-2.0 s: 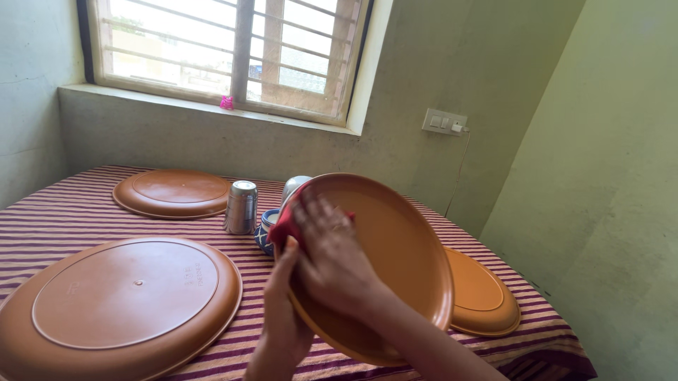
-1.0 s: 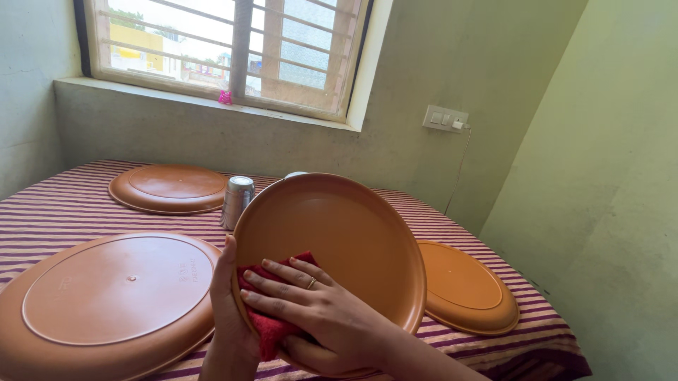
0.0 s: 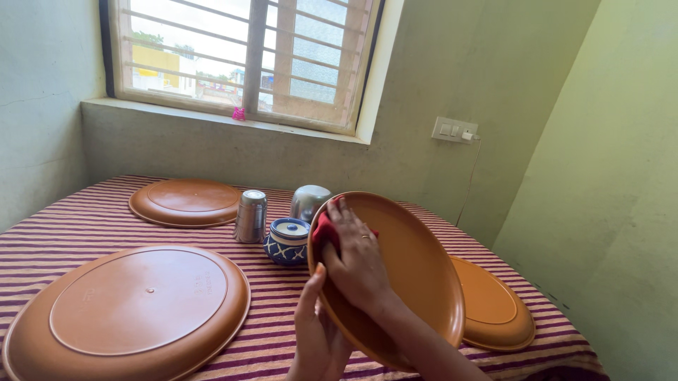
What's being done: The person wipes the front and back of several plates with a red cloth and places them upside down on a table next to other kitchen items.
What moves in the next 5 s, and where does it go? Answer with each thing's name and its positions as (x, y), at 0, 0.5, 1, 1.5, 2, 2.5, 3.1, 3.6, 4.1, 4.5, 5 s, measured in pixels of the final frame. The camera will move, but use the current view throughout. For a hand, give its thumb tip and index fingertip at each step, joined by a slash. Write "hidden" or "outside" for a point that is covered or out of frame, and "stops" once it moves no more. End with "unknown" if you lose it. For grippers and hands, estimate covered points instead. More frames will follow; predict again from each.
round brown plate: (387, 280) (346, 275) (357, 268) (337, 258) (331, 263) (356, 272) (319, 257) (328, 253) (372, 246) (362, 263) (356, 259)
red cloth: (328, 229) (291, 292) (345, 194) (286, 272) (371, 246) (303, 268) (348, 296) (374, 278) (416, 144) (314, 187) (375, 161)
left hand: (307, 269)/(348, 256) (272, 252)/(304, 245) (282, 258)/(316, 241) (268, 260)/(292, 243) (262, 262)/(292, 247) (277, 266)/(298, 241) (237, 253)/(270, 239) (251, 250)/(280, 224) (328, 251)/(323, 251) (316, 254)/(310, 249) (334, 257)/(324, 249)
right hand: (321, 246)/(327, 203) (295, 316)/(273, 261) (333, 205)/(352, 174) (292, 299)/(278, 252) (363, 261)/(367, 225) (296, 300)/(283, 248) (349, 319)/(350, 272) (364, 283)/(374, 252) (404, 146)/(413, 130) (297, 218)/(309, 212) (383, 140)/(381, 163)

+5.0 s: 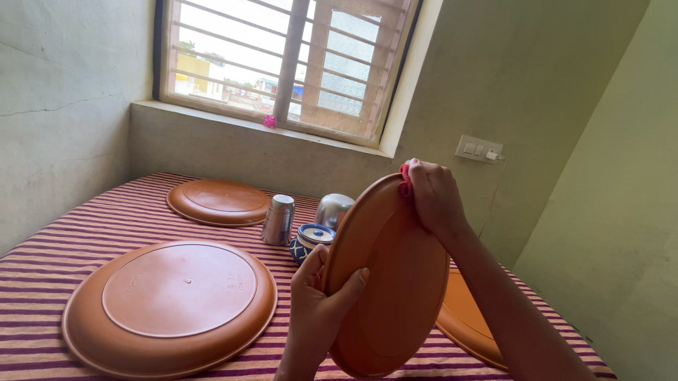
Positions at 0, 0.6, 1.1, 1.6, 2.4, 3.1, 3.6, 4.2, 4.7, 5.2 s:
round brown plate: (387, 275) (391, 284) (412, 299) (406, 273) (380, 276) (374, 283) (338, 259) (348, 246) (454, 201) (439, 207)
red cloth: (407, 180) (388, 218) (399, 184) (427, 170) (408, 196) (339, 216) (366, 270) (421, 229) (528, 247) (494, 243)
left hand: (366, 271)/(356, 263) (383, 284)/(384, 273) (385, 281)/(385, 283) (400, 288)/(399, 300) (302, 248)/(339, 257) (297, 250)/(328, 236) (266, 247)/(299, 236) (274, 242)/(292, 226) (396, 185)/(389, 181) (393, 191)/(393, 194)
right hand: (416, 160)/(412, 183) (394, 202)/(386, 201) (354, 223)/(364, 227) (435, 150)/(433, 178) (422, 183)/(408, 181) (328, 223)/(334, 181) (368, 264)/(372, 229) (425, 217)/(415, 212) (515, 207)/(515, 218) (488, 213)/(487, 220)

